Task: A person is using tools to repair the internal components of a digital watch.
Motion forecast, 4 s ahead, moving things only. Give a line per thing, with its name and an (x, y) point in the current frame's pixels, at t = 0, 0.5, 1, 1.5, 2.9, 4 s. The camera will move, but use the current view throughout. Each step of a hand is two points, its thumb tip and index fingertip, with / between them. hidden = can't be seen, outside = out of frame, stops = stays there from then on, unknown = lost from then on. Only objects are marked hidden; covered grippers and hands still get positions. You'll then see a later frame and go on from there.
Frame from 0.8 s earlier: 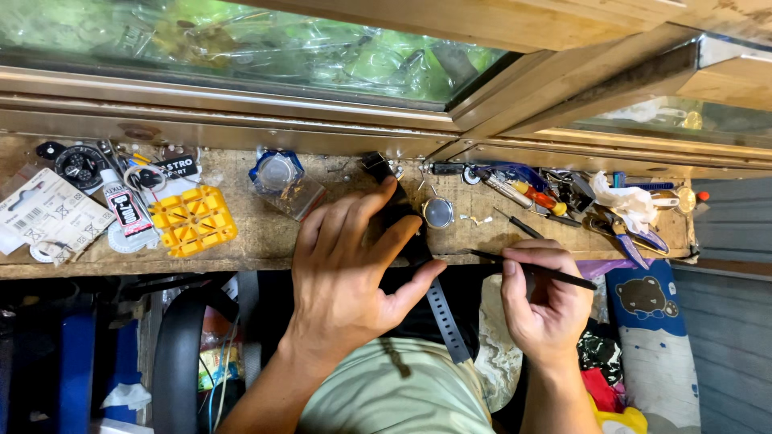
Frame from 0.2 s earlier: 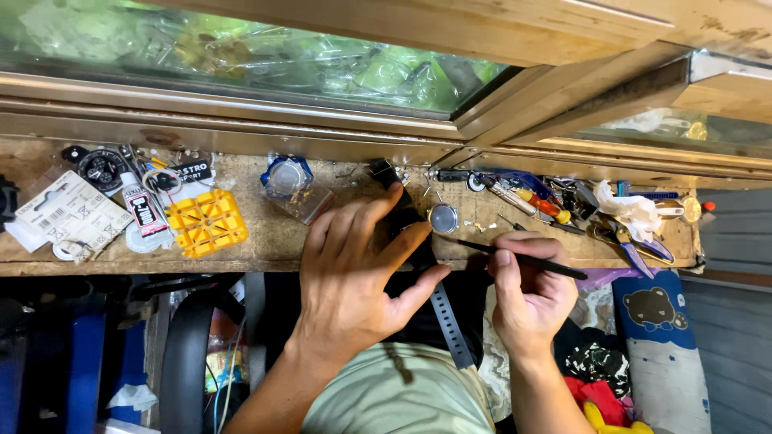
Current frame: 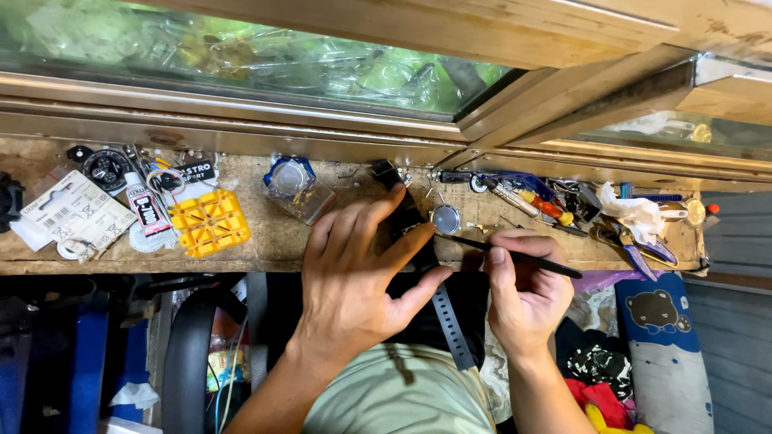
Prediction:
black tweezers: (509, 254) (505, 253) (493, 253) (491, 254) (493, 256) (510, 217)
left hand: (450, 269)/(432, 226) (450, 269)/(436, 223) (449, 268)/(412, 222) (446, 271)/(409, 236) (449, 272)/(408, 248) (449, 272)/(408, 248)
right hand: (500, 249)/(500, 245) (494, 248)/(495, 244) (480, 248)/(481, 244) (483, 248)/(484, 244) (482, 250)/(484, 247) (539, 248)/(547, 238)

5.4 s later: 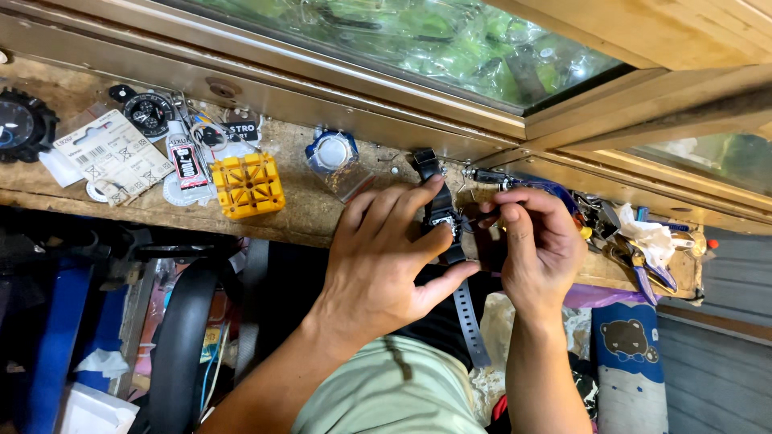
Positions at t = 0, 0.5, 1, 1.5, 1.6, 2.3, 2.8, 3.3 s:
right hand: (513, 205)/(505, 200) (499, 209)/(502, 205) (478, 228)/(493, 213) (487, 248)/(497, 239) (470, 241)/(504, 240) (475, 237)/(499, 227) (471, 237)/(496, 233) (480, 238)/(492, 231)

